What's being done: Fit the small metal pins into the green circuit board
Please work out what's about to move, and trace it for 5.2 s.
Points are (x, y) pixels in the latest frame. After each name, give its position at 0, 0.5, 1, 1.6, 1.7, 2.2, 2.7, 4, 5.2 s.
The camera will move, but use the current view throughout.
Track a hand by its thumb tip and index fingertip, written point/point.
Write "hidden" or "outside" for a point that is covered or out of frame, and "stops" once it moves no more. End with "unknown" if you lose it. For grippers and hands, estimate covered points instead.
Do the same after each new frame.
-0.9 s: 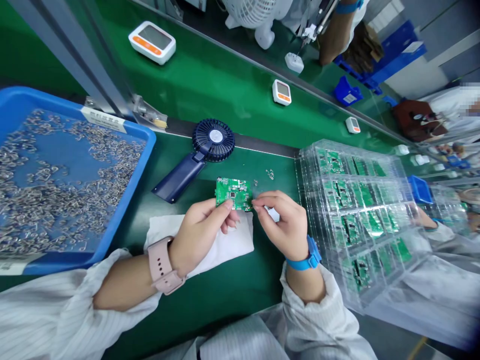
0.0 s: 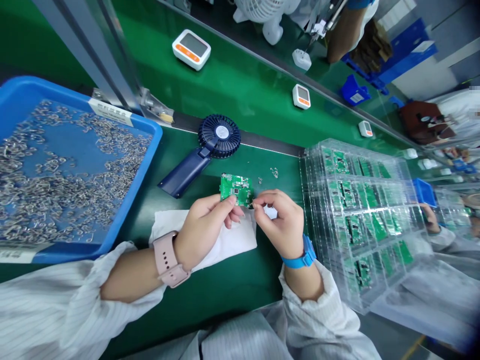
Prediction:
green circuit board: (235, 190) (239, 190) (236, 189) (237, 188) (237, 188) (234, 188) (235, 188) (237, 191) (242, 202)
left hand: (236, 196)/(242, 212) (236, 196)/(241, 213) (235, 195)/(241, 212) (235, 195)/(240, 213) (236, 195)/(241, 213) (234, 195)/(239, 212) (234, 194)/(239, 213) (235, 196)/(239, 215) (241, 200)/(239, 224)
right hand: (258, 203)/(253, 205) (260, 203)/(256, 207) (256, 203)/(253, 206) (260, 202)/(257, 201) (260, 203)/(257, 199) (255, 204)/(250, 205) (258, 202)/(256, 201) (260, 206)/(256, 207) (280, 230)/(270, 232)

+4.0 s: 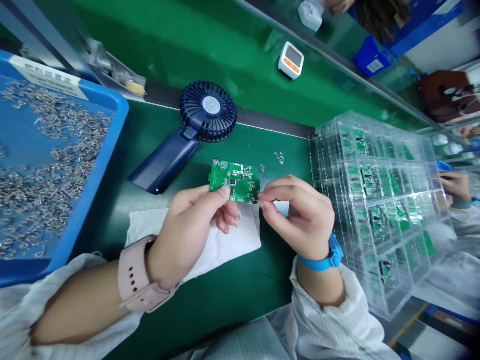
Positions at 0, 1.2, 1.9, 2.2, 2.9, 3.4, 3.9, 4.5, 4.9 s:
green circuit board: (235, 182) (262, 205) (464, 276) (444, 261) (427, 260) (416, 259) stops
green circuit board: hidden (454, 251) (454, 251) (454, 251) outside (256, 175) (241, 186) stops
left hand: (231, 188)/(237, 214) (238, 194)/(238, 225) (247, 198)/(243, 217) (244, 195)/(243, 216) (246, 202)/(247, 219) (236, 202)/(244, 218) (240, 199)/(233, 226) (235, 199)/(229, 225) (235, 198)/(229, 225)
right hand: (265, 200)/(259, 203) (294, 235)/(279, 235) (446, 283)/(438, 285) (432, 267)/(419, 262) outside (281, 185)/(276, 194) (313, 189)/(308, 182) (297, 193)/(294, 194) (298, 194)/(295, 189)

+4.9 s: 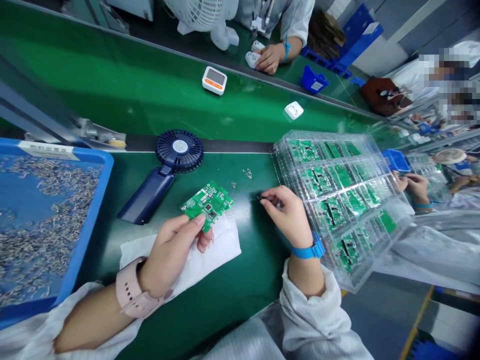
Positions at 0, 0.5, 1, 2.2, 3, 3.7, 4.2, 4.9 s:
small metal pin: (249, 211) (245, 214) (244, 211) (219, 212) (214, 215) (221, 213) stops
right hand: (264, 201)/(262, 197) (249, 214)/(248, 214) (251, 211)/(247, 214) (234, 210)/(238, 197) (233, 212)/(221, 214) (232, 209)/(229, 212) stops

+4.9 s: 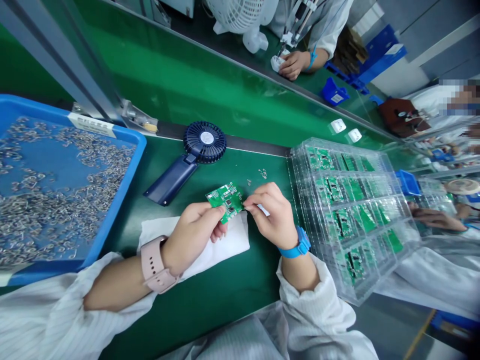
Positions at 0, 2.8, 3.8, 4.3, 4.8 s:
green circuit board: (226, 202) hidden (214, 194) (213, 187) (215, 190)
bunch of small metal pins: hidden hidden hidden (256, 198) (267, 203)
right hand: (249, 204)/(244, 205) outside unknown

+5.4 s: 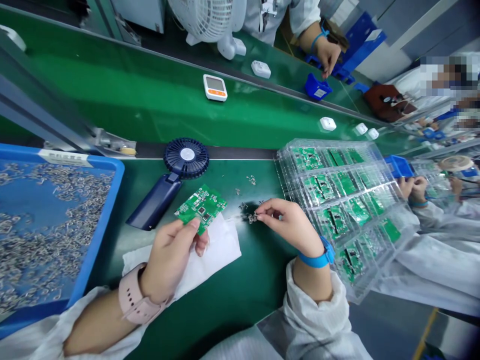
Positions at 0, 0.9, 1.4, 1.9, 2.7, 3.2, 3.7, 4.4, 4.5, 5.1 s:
bunch of small metal pins: (253, 217) (266, 220) (267, 230) (296, 203) (256, 200) hidden hidden hidden hidden hidden
small metal pin: hidden hidden hidden hidden hidden (254, 195) (241, 211) (246, 207) (246, 208) (241, 218)
right hand: (259, 217)/(255, 217) (271, 210)/(265, 205) (271, 235)/(266, 232) (296, 206)/(299, 207) (269, 197)/(264, 188) (259, 194)/(253, 194) (246, 212)/(251, 207) (248, 209)/(246, 201) (248, 210)/(246, 202) (245, 219)/(244, 214)

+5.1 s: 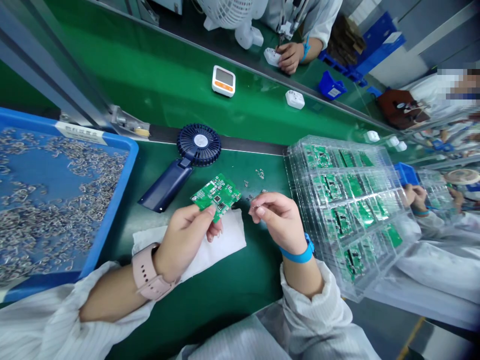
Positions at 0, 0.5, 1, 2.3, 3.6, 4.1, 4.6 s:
green circuit board: (216, 197) (218, 197) (218, 198) (221, 204) (226, 209) (217, 198) (218, 197)
left hand: (214, 208)/(214, 228) (216, 208)/(217, 229) (217, 209)/(218, 228) (219, 210)/(217, 233) (219, 215)/(211, 239) (213, 204)/(207, 231) (215, 204)/(207, 231)
right hand: (256, 209)/(255, 204) (263, 206)/(268, 212) (256, 209)/(259, 203) (250, 205)/(243, 209) (263, 202)/(252, 196) (243, 208)/(237, 203) (248, 207)/(247, 206)

